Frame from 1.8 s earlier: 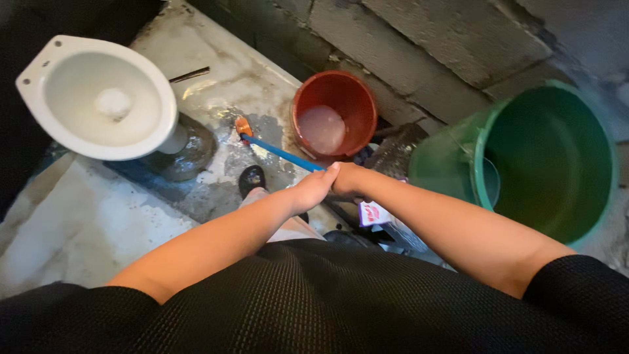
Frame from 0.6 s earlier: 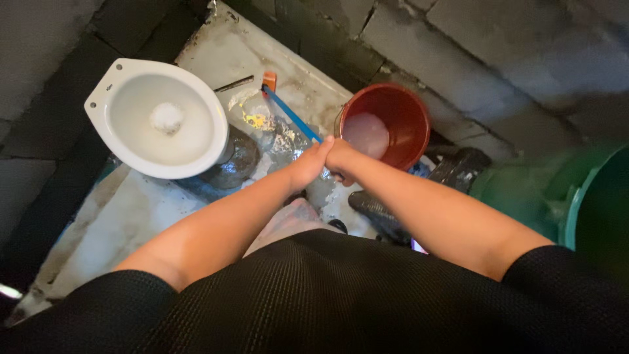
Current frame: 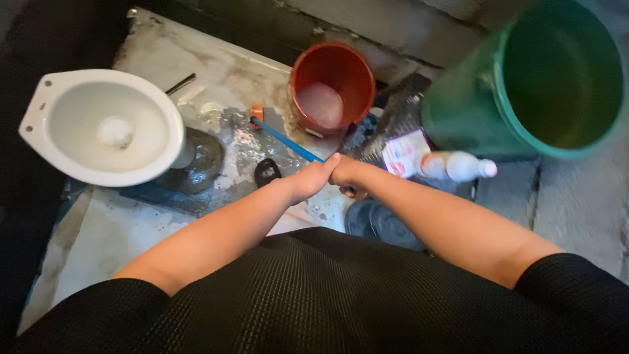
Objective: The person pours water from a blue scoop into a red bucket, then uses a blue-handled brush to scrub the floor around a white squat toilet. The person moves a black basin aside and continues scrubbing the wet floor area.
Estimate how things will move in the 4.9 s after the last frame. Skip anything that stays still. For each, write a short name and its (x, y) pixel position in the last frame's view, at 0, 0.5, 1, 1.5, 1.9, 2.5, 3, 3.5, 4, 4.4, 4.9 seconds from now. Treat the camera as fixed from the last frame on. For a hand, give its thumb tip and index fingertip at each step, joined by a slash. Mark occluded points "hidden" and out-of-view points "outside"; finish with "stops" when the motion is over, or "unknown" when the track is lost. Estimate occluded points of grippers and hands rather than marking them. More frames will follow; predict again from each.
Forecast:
blue-handled brush with orange head: (287, 142) (282, 144) (251, 63) (238, 47) (274, 108) (279, 149) (277, 79) (267, 120) (269, 162) (272, 112) (272, 82)
left hand: (336, 155)/(334, 176) (325, 165)/(325, 186) (283, 75)/(292, 107) (277, 67)/(277, 102) (304, 130)/(292, 160) (313, 180)/(301, 209) (304, 102)/(298, 130) (308, 157)/(291, 181) (310, 202)/(290, 223) (310, 144)/(293, 169) (307, 110)/(296, 135)
right hand: (328, 181)/(329, 179) (314, 186)/(316, 187) (277, 105)/(280, 109) (267, 77)/(262, 81) (290, 146)/(288, 150) (289, 184)/(287, 195) (281, 114)/(282, 121) (283, 164)/(283, 173) (288, 206)/(286, 215) (288, 153)/(286, 162) (285, 125)/(284, 132)

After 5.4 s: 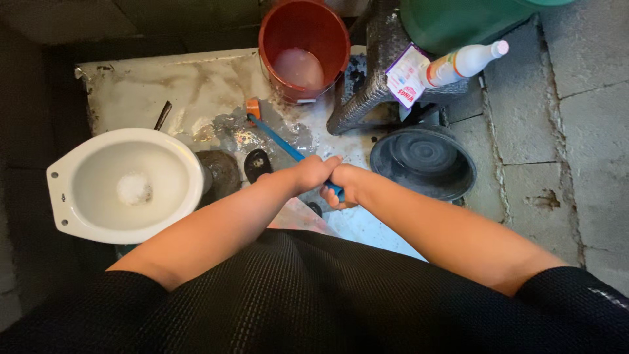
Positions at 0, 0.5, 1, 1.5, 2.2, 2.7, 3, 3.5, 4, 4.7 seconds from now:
blue-handled brush with orange head: (281, 142) (255, 101) (184, 78) (267, 84) (223, 88) (218, 66) (258, 106) (255, 118) (204, 63) (265, 137)
left hand: (340, 158)/(326, 179) (302, 110)/(306, 138) (244, 61)/(250, 94) (310, 92)/(313, 121) (264, 89)/(277, 114) (271, 68)/(277, 99) (315, 110)/(314, 135) (307, 121)/(314, 144) (255, 57)/(261, 88) (322, 139)/(313, 162)
right hand: (317, 173)/(322, 183) (288, 129)/(293, 139) (236, 92)/(245, 95) (300, 113)/(300, 120) (261, 111)/(264, 118) (263, 91)/(266, 98) (300, 129)/(305, 138) (294, 141)/(300, 149) (251, 84)/(256, 91) (308, 156)/(314, 168)

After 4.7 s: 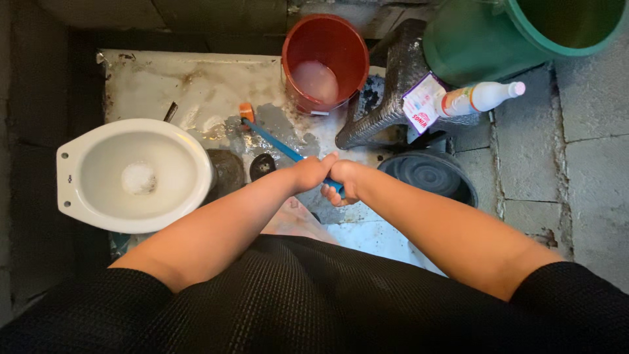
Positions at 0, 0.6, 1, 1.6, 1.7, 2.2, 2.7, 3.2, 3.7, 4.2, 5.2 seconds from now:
blue-handled brush with orange head: (278, 145) (245, 106) (219, 65) (321, 131) (328, 143) (311, 119) (284, 74) (318, 164) (337, 182) (327, 131) (377, 219)
left hand: (335, 154)/(322, 174) (296, 107)/(295, 136) (271, 66)/(272, 103) (376, 149)/(357, 173) (384, 163)/(364, 186) (358, 136)/(343, 161) (329, 94)/(319, 123) (368, 200)/(349, 216) (382, 217)/(364, 233) (379, 144)/(363, 167) (424, 261)/(398, 271)
right hand: (317, 169)/(322, 181) (286, 129)/(292, 138) (258, 89)/(264, 96) (354, 161)/(354, 171) (362, 172)/(361, 183) (336, 149)/(337, 160) (310, 109)/(313, 117) (348, 207)/(346, 216) (360, 220)/(362, 232) (361, 164)/(361, 169) (403, 263)/(401, 272)

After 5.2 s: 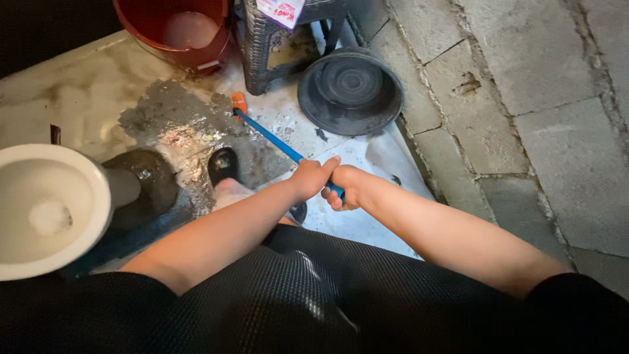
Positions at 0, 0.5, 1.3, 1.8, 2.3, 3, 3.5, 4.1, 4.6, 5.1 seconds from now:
blue-handled brush with orange head: (275, 141) (241, 119) (238, 90) (329, 125) (259, 137) (190, 133) (298, 155) (307, 150) (228, 118) (273, 137)
left hand: (336, 159)/(324, 182) (295, 124)/(300, 140) (294, 85)/(297, 112) (381, 116)/(379, 143) (306, 118)/(319, 132) (235, 113)/(255, 128) (349, 136)/(346, 151) (353, 138)/(361, 151) (266, 106)/(283, 118) (315, 120)/(319, 138)
right hand: (323, 173)/(322, 182) (287, 142)/(290, 149) (283, 107)/(286, 114) (372, 140)/(381, 145) (309, 131)/(317, 138) (237, 133)/(251, 137) (344, 153)/(356, 160) (348, 154)/(357, 162) (262, 126)/(271, 131) (312, 144)/(321, 151)

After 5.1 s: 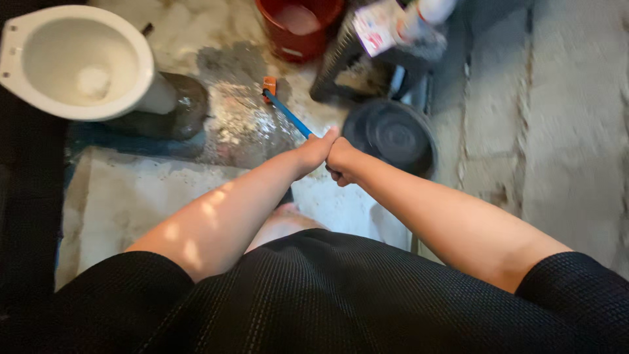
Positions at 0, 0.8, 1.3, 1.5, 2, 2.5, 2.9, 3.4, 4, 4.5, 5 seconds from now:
blue-handled brush with orange head: (292, 118) (322, 173) (290, 89) (292, 92) (329, 178) (330, 206) (315, 150) (294, 93) (328, 200) (312, 193) (243, 137)
left hand: (335, 126)/(331, 148) (344, 191)/(344, 191) (319, 115)/(323, 112) (321, 118)/(324, 116) (360, 204)/(361, 204) (361, 235)/(361, 237) (339, 181)/(344, 182) (324, 126)/(329, 126) (373, 209)/(368, 206) (346, 200)/(351, 199) (295, 147)/(294, 145)
right hand: (320, 145)/(323, 156) (347, 213)/(336, 216) (333, 147)/(331, 144) (318, 135)/(316, 134) (357, 231)/(352, 231) (361, 270)/(345, 259) (351, 206)/(333, 190) (328, 143)/(311, 131) (387, 238)/(374, 237) (373, 231)/(353, 224) (299, 174)/(289, 170)

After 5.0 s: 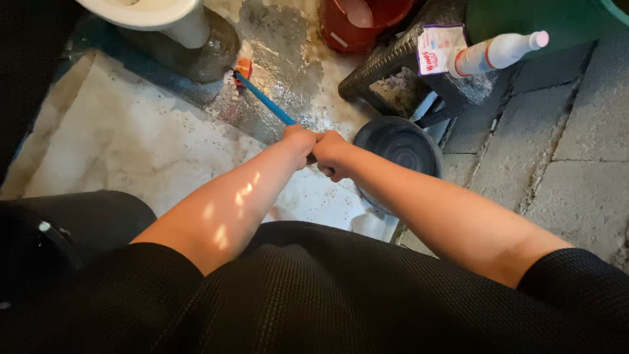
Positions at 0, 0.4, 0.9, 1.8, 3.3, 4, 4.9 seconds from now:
blue-handled brush with orange head: (269, 103) (272, 130) (307, 209) (163, 134) (234, 136) (67, 56) (240, 114)
left hand: (314, 132)/(313, 130) (315, 152)/(324, 153) (345, 218)/(347, 214) (215, 136)/(216, 131) (285, 127)/(293, 122) (147, 61)/(147, 59) (294, 107)/(296, 107)
right hand: (313, 161)/(303, 153) (319, 178)/(307, 176) (359, 249)/(349, 249) (223, 153)/(215, 159) (298, 146)/(292, 153) (129, 66)/(129, 72) (304, 126)/(301, 135)

